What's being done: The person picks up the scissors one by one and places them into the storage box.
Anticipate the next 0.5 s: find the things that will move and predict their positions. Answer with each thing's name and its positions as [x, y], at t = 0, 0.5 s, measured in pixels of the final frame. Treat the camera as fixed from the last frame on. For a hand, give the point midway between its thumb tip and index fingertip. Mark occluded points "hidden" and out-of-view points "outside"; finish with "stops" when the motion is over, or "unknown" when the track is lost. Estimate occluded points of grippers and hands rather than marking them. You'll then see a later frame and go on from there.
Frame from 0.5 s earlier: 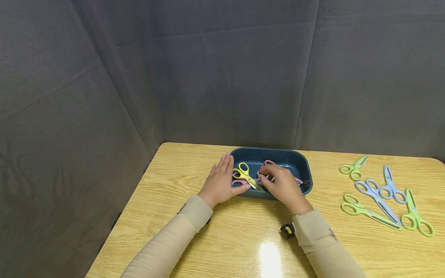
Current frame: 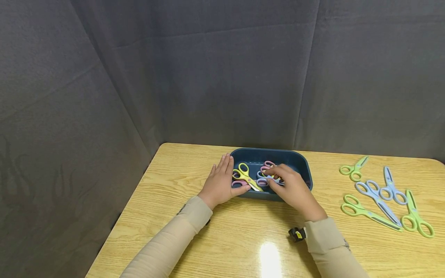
right hand: [264, 175] [279, 174]

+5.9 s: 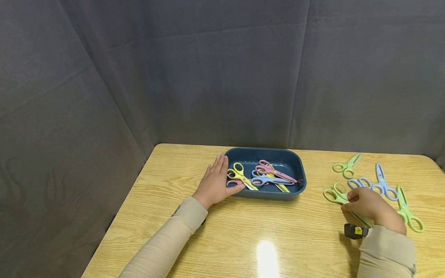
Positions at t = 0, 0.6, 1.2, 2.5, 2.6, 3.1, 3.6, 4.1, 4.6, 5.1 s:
green scissors: [348, 203] [346, 200] [345, 195] [334, 167] [332, 166] [319, 163] [303, 162] [287, 163] [269, 162] [259, 165]
right hand: [339, 200] [338, 196] [339, 190] [326, 163] [325, 161] [313, 160] [298, 160] [282, 161] [264, 161] [255, 163]

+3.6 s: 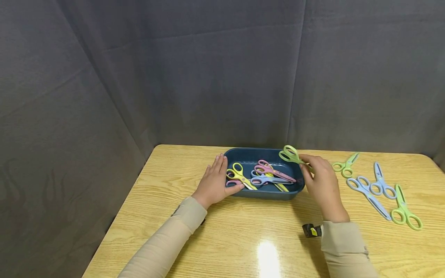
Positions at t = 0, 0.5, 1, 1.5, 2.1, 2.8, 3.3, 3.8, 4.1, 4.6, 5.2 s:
green scissors: [302, 161] [285, 162] [267, 162] [258, 165] [255, 169] [255, 171] [246, 173] stops
right hand: [297, 160] [281, 160] [263, 160] [254, 163] [251, 167] [254, 167] [252, 171] [251, 171] [251, 171] [251, 165] [256, 160]

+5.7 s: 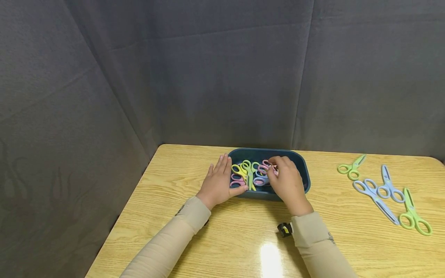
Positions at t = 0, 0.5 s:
right hand: [268, 163] [281, 163]

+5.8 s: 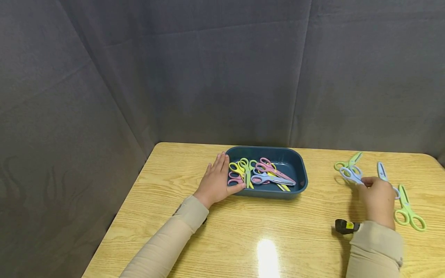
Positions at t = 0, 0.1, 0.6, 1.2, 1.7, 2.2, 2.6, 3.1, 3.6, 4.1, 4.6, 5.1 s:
light blue scissors: [362, 183] [360, 182] [351, 175] [338, 169] [326, 166] [312, 163] [300, 163] [280, 168] [274, 171] [273, 177] [271, 180] [270, 183]
right hand: [356, 181] [354, 179] [344, 173] [332, 168] [320, 165] [308, 162] [296, 161] [279, 166] [273, 169] [269, 174] [267, 178] [267, 180]

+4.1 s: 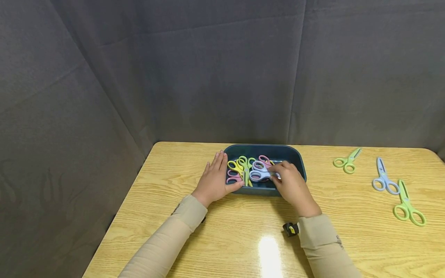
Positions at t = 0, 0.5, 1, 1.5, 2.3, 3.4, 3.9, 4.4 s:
light blue scissors: [271, 175] [269, 178] [269, 180] [268, 182] [266, 185] stops
right hand: [268, 172] [266, 176] [266, 178] [265, 179] [265, 178] [269, 172] [288, 159] [312, 160]

